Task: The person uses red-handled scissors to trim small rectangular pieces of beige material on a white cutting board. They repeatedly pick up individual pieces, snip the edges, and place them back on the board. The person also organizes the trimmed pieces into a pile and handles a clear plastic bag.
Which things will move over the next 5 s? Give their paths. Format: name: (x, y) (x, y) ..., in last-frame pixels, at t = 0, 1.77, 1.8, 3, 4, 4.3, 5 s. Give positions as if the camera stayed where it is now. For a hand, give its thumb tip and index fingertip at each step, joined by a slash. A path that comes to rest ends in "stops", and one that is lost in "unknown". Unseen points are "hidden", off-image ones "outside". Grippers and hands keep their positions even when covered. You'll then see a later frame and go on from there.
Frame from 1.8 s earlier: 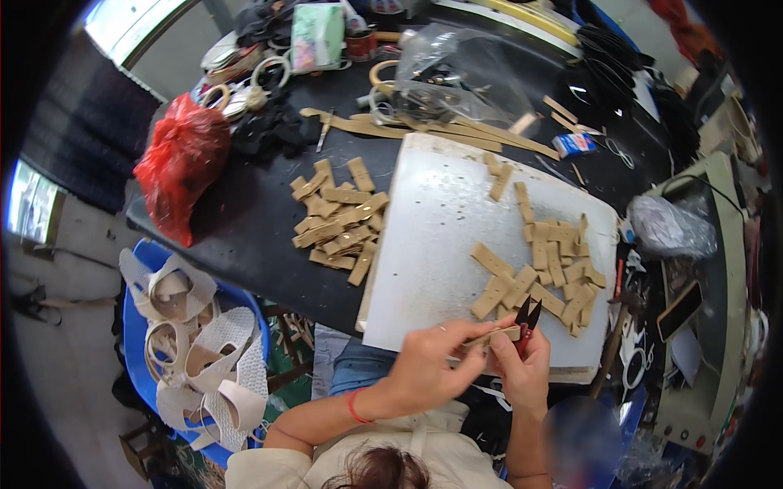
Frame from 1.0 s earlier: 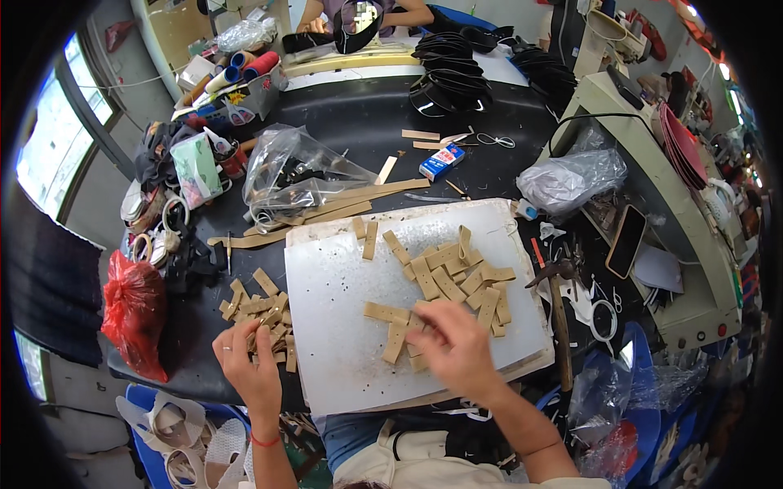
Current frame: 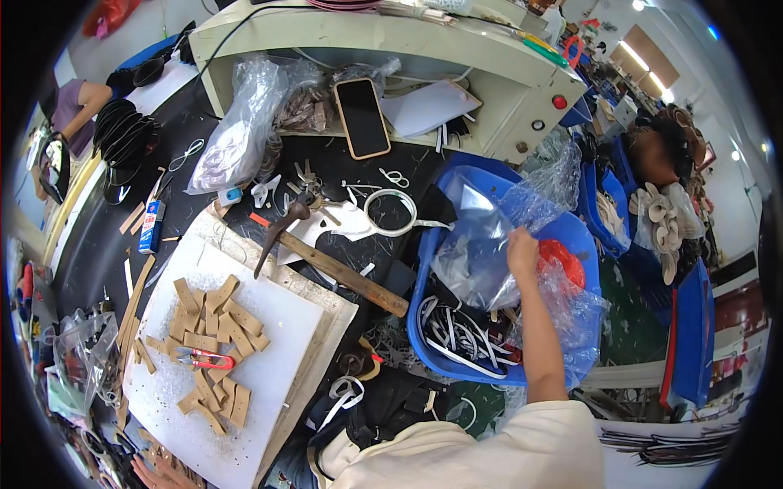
small clear plastic bag: (477, 244) outside outside outside outside stops
left hand: (156, 458)/(139, 457) outside outside outside outside stops
right hand: (504, 236)/(513, 237) outside outside outside outside (195, 461)/(189, 464) outside

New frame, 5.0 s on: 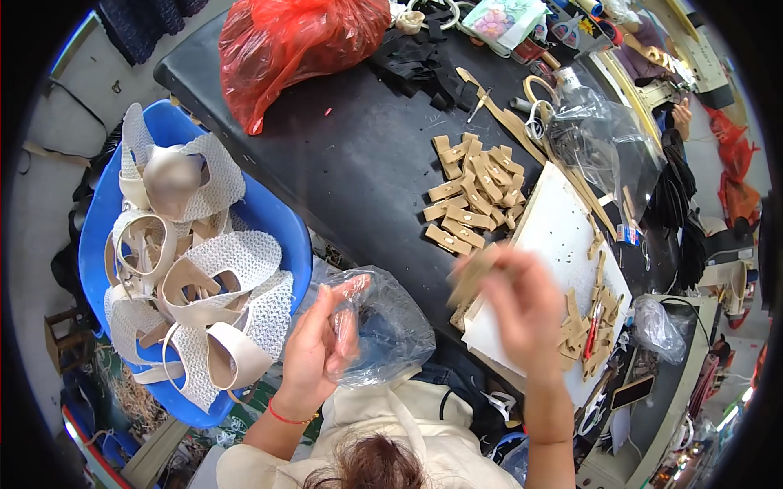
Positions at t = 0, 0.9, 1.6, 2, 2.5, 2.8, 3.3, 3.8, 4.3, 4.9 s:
left hand: (320, 286)/(365, 284) (323, 284)/(364, 278) (327, 289)/(365, 281) (322, 288)/(359, 280) (320, 290)/(358, 280) (322, 289)/(357, 277) (317, 290)/(354, 276) (321, 284)/(354, 272) (315, 288)/(348, 274) (328, 290)/(361, 278)
right hand: (477, 281)/(476, 257) (461, 244)/(463, 227) (481, 262)/(479, 249) (482, 232)/(482, 229) (476, 218)/(492, 193) (486, 227)/(486, 213) (401, 311)/(388, 283) (463, 216)/(460, 206) (435, 220)/(449, 191) (392, 336)/(374, 321)

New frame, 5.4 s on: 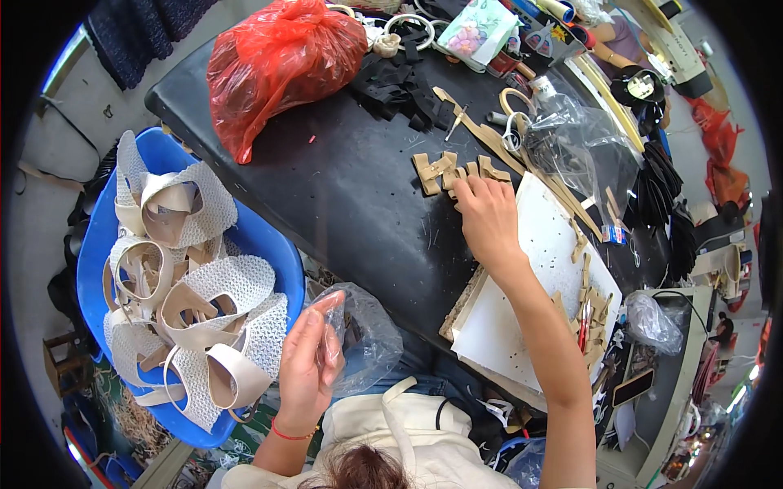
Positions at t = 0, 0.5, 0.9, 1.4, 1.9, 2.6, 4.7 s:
small clear plastic bag: (355, 337) (347, 339) (362, 336) (352, 331) (354, 336) (353, 341) (402, 103)
bunch of beige strips with metal studs: (471, 178) (356, 334) (364, 343) (352, 337) (345, 335) (358, 331) (380, 152)
left hand: (311, 311)/(339, 296) (308, 308)/(335, 293) (312, 310)/(338, 295) (308, 308)/(335, 293) (304, 314)/(327, 296) (298, 312)/(321, 294) outside
right hand: (469, 198)/(462, 185) (372, 332)/(366, 307) (470, 216)/(475, 201) (376, 352)/(358, 333) (497, 189)/(489, 164) (380, 305)/(389, 263) (470, 188)/(476, 189)

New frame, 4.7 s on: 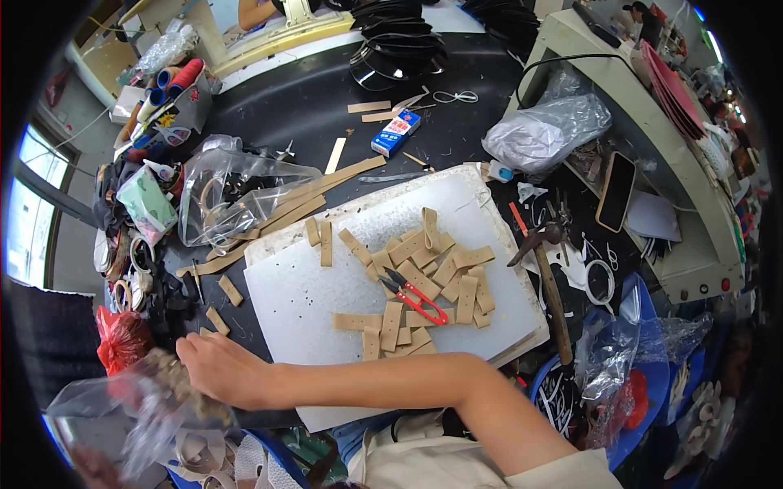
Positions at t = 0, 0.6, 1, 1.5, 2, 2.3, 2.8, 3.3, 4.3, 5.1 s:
red-handled scissors: (414, 297) (414, 297) (491, 233) (500, 226) stops
small clear plastic bag: (135, 416) (167, 351) (167, 351) (167, 351) (167, 351) (167, 351) (167, 351) (167, 351) (167, 351) (179, 384)
large clear bag with metal parts: (239, 193) (239, 193) (239, 193) (239, 193) (239, 193) (239, 193) (239, 193) (239, 193) (193, 125) (211, 145)
wooden-handled hammer: (553, 287) (553, 287) (553, 287) (553, 287) (553, 287) (553, 287) (553, 287) (571, 262) hidden hidden
bunch of beige strips with metal studs: (177, 381) (200, 359) (200, 359) (200, 359) (200, 359) (200, 359) (200, 359) (200, 359) (200, 359) (187, 376)
bunch of punched beige strips: (418, 284) (418, 284) (418, 284) (408, 278) (398, 291) (399, 279) (397, 283) (389, 299) stops
left hand: (81, 438)/(72, 409) (405, 367)/(412, 333) (352, 341)/(352, 314) (408, 314)/(390, 250) (394, 327)/(393, 282) (372, 311)/(377, 289) (377, 317)/(368, 273) (342, 320)/(338, 279) (144, 91)/(115, 63) (167, 387)/(163, 386)
right hand: (196, 367)/(198, 363) (441, 320)/(447, 301) (500, 267)/(509, 249) (440, 304)/(435, 270) (420, 313)/(415, 283) (398, 300)/(402, 276) (494, 280)/(507, 253) (560, 269)/(571, 247) (498, 237)/(494, 219) (252, 292)/(242, 281)

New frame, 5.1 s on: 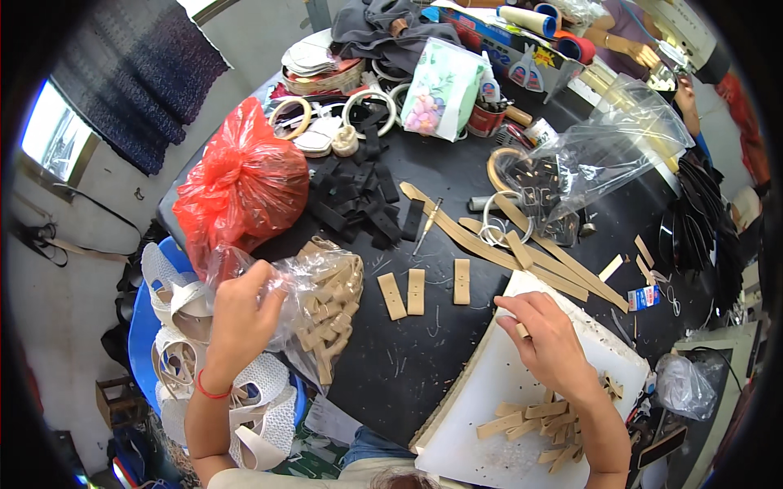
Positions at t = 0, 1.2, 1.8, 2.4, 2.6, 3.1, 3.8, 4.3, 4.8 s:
small clear plastic bag: (300, 300) (329, 294) (329, 294) (223, 209) (330, 210) stops
red plastic bag: (240, 186) (216, 183) (219, 178) (206, 172) stops
bunch of beige strips with metal studs: (324, 306) (361, 323) (361, 323) (277, 238) (336, 258) stops
bunch of punched beige strips: (551, 425) (551, 425) (551, 425) (551, 425) (551, 425) (557, 401) (561, 395) (568, 400) (557, 397)
left hand: (277, 286)/(270, 278) (166, 139)/(155, 136) (243, 204)/(223, 153) (154, 178)/(154, 138) (312, 298)/(285, 243) (517, 378)/(541, 361) (534, 409)/(565, 377) (546, 400)/(550, 389) (505, 456)/(555, 403)
right hand: (505, 323)/(504, 303) (596, 365)/(594, 351) (605, 394)/(606, 380) (602, 435)/(605, 423) (597, 438)/(606, 425) (614, 426)/(627, 400) outside outside (586, 468)/(591, 463)

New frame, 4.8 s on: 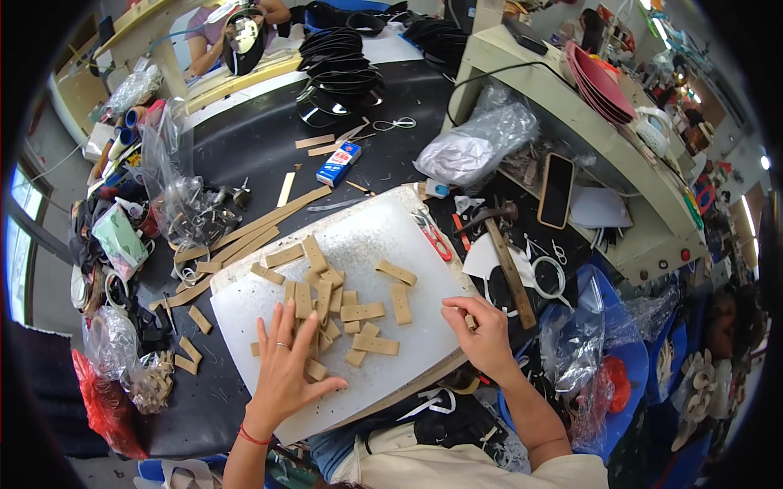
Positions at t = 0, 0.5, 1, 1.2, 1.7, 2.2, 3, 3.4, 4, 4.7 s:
clear bag with white contents: (471, 144) (471, 144) (464, 137) (459, 144) (437, 153) (404, 135) (421, 131) stops
left hand: (347, 383)/(315, 317) (311, 337)/(275, 272) (319, 348)/(292, 286) unknown
right hand: (450, 311)/(450, 302) (362, 266)/(356, 247) (469, 139)/(465, 129) (481, 138)/(479, 126) (460, 116)/(465, 131) (436, 110)/(440, 110) (468, 117)/(465, 110) (442, 179)/(438, 167) (446, 263)/(438, 250) (339, 315)/(337, 284)

